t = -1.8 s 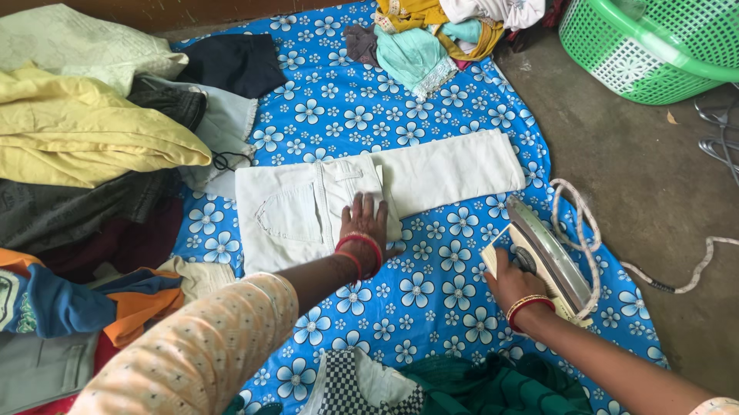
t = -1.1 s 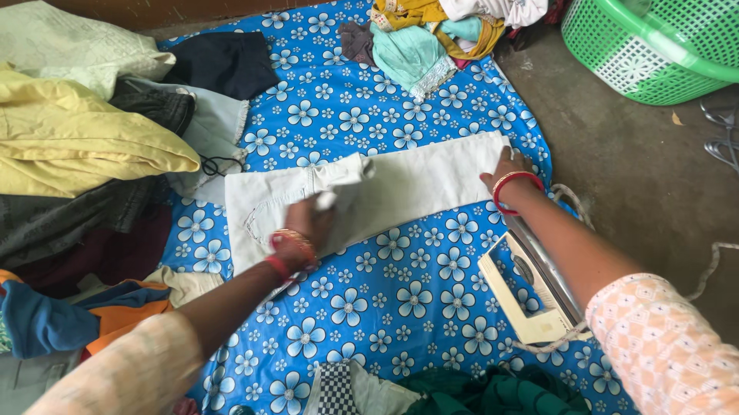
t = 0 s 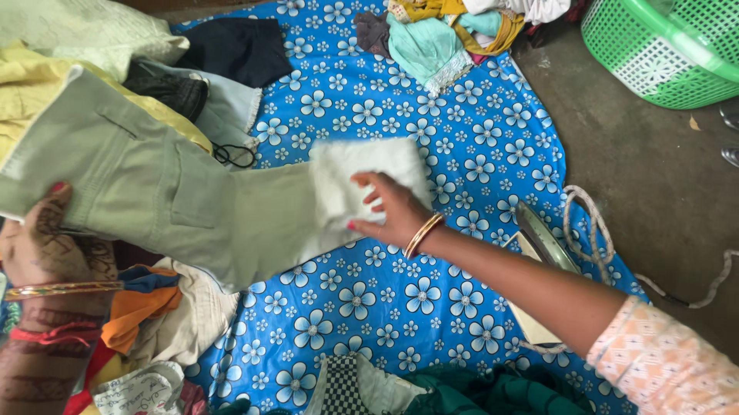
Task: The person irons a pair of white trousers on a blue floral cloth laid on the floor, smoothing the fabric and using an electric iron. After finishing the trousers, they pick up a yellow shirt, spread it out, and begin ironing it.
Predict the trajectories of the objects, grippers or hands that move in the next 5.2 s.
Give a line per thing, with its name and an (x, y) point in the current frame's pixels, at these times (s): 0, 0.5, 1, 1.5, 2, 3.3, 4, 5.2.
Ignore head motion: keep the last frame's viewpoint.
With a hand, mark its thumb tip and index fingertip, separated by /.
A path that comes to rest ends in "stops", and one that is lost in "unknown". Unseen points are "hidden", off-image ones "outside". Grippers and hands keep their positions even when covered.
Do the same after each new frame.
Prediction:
white trousers: (248, 213) (250, 213) (248, 217) (246, 210) (232, 220) (230, 220) (233, 209) (237, 212)
cream electric iron: (545, 259) (545, 259) (545, 259) (545, 259) (541, 285) (668, 138) (378, 190) (332, 213)
left hand: (52, 192)/(48, 183) (97, 191)/(88, 172) (88, 196)/(79, 176) (76, 200)/(65, 182) (77, 205)/(69, 189) (73, 204)/(65, 185) (93, 195)/(89, 177) (106, 189)/(104, 173)
right hand: (359, 226)/(361, 186) (371, 233)/(369, 217) (335, 233)/(343, 221) (339, 237)/(331, 233) (501, 310)/(523, 281) (625, 184)/(652, 165) (382, 172)/(403, 169) (334, 202)/(354, 189)

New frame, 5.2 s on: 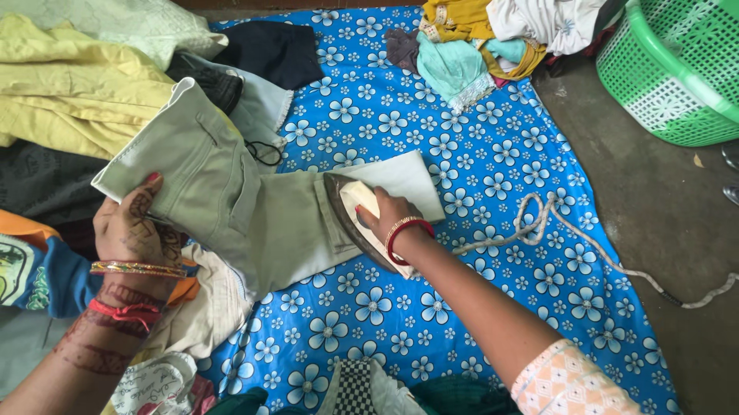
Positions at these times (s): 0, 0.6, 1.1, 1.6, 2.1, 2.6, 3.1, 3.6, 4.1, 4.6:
white trousers: (268, 213) (268, 223) (336, 192) (351, 216) (351, 216) (350, 213) (364, 203) (363, 224) (370, 226) (357, 223)
cream electric iron: (367, 221) (433, 219) (515, 226) (570, 200) (561, 204) (528, 211) stops
left hand: (153, 181)/(151, 165) (149, 185)/(147, 169) (392, 222)/(374, 169) (300, 226)/(278, 197) (299, 240)/(271, 221) (297, 239)/(272, 216) (297, 229)/(278, 207) (295, 239)/(275, 215) (348, 188)/(348, 158) (347, 170)/(354, 150)
right hand: (358, 210)/(376, 199) (429, 192)/(447, 190) (518, 199)/(525, 213) (548, 188)/(578, 188) (513, 204)/(540, 194) (427, 210)/(445, 203) (439, 207)/(453, 202) (445, 230)/(459, 217) (416, 183)/(420, 167) (410, 177)/(414, 143)

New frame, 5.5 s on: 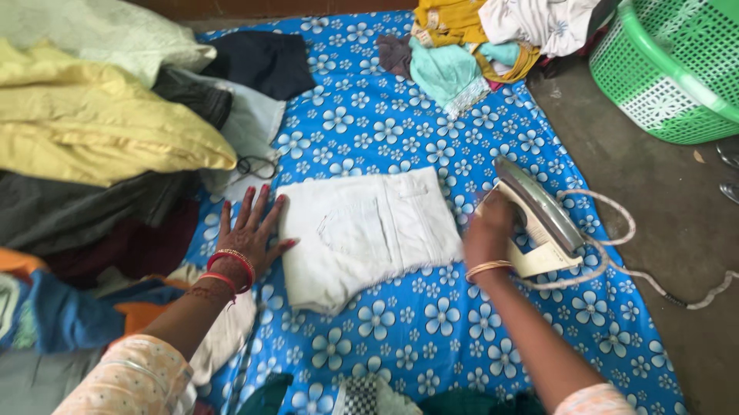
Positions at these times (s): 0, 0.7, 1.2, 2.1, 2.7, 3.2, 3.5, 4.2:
white trousers: (364, 233) (364, 233) (364, 233) (364, 233) (364, 233) (362, 234) (371, 231) (233, 129)
cream electric iron: (533, 222) (544, 221) (414, 249) (396, 264) (373, 221) (536, 253) (597, 266) (654, 249)
left hand: (297, 243)/(286, 195) (332, 303)/(332, 245) (330, 296)/(316, 261) (293, 267)/(293, 250) (297, 272)/(295, 257) (362, 302)/(353, 252) (371, 268)/(370, 250) (441, 85)/(442, 55)
right hand: (460, 219)/(468, 206) (495, 228)/(519, 214) (411, 221)/(425, 225) (386, 245)/(396, 228) (364, 197)/(383, 194) (520, 223)/(530, 229) (598, 229)/(597, 252) (665, 208)/(658, 233)

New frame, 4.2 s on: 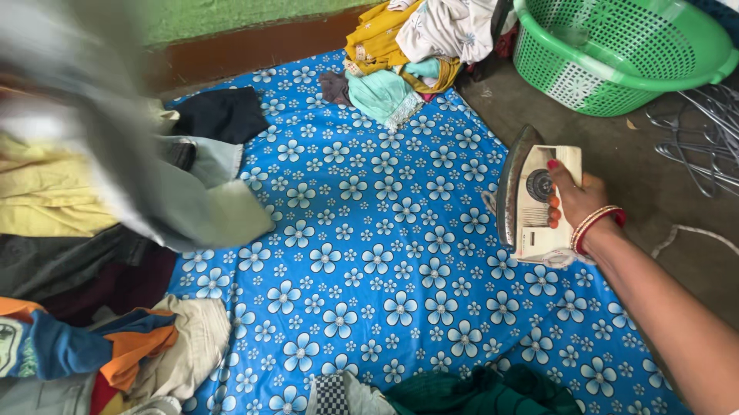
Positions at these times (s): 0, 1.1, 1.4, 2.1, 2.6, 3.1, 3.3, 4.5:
white trousers: (115, 150) (334, 208) stops
cream electric iron: (539, 198) (356, 173) (358, 181) (383, 192) (445, 184) (354, 173) (331, 189) (355, 177)
left hand: (295, 91)/(294, 68) (264, 279)/(268, 205) (262, 284)/(270, 210) (270, 264)/(269, 207) stops
right hand: (549, 163)/(552, 186) (343, 204)/(357, 192) (366, 199)/(388, 196) (395, 204)/(417, 196) (444, 171)/(463, 175) (369, 192)/(379, 176) (345, 221)/(359, 202) (355, 198)/(378, 190)

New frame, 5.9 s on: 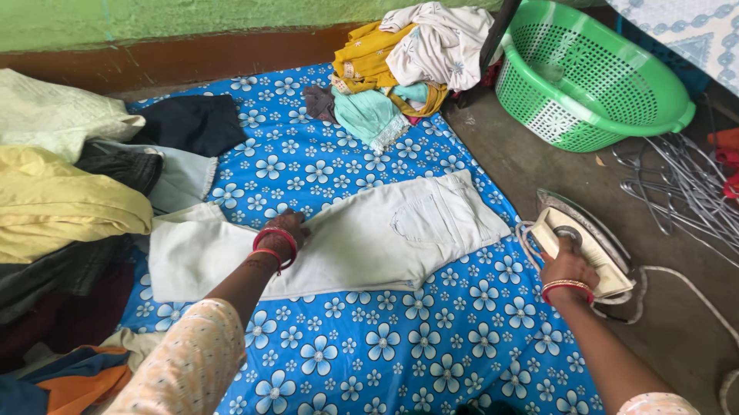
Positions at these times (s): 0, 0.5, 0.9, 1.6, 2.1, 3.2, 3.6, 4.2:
white trousers: (335, 242) (358, 268) (363, 261) (378, 275) (414, 254) (436, 196) (450, 140) (423, 215)
cream electric iron: (581, 246) (568, 257) (558, 263) (559, 282) stops
left hand: (309, 231)/(303, 222) (353, 281)/(348, 281) (369, 288)/(362, 282) (400, 261)/(387, 265) (470, 177)/(440, 176) (359, 77)/(358, 93) outside outside
right hand: (544, 257)/(564, 244) (523, 273)/(538, 260) (511, 272)/(519, 270) (401, 250)/(395, 246) (489, 143)/(479, 138) (647, 66)/(619, 74) outside/(735, 28) (639, 104)/(681, 64)

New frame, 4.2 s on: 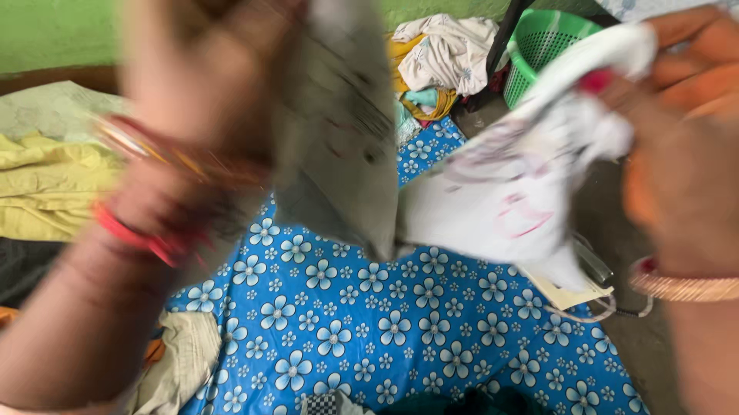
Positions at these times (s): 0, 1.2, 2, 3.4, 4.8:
white trousers: (421, 202) (401, 48) (412, 54) stops
yellow shirt: (52, 187) (52, 187) (7, 203) (366, 280) (337, 252)
left hand: outside (300, 279)/(292, 250) (32, 236)/(36, 192) (331, 273)/(334, 247) (253, 271)/(266, 243)
right hand: (594, 88)/(624, 54) (473, 77)/(469, 55) (447, 338)/(429, 310) (446, 306)/(442, 274) (490, 313)/(502, 325)

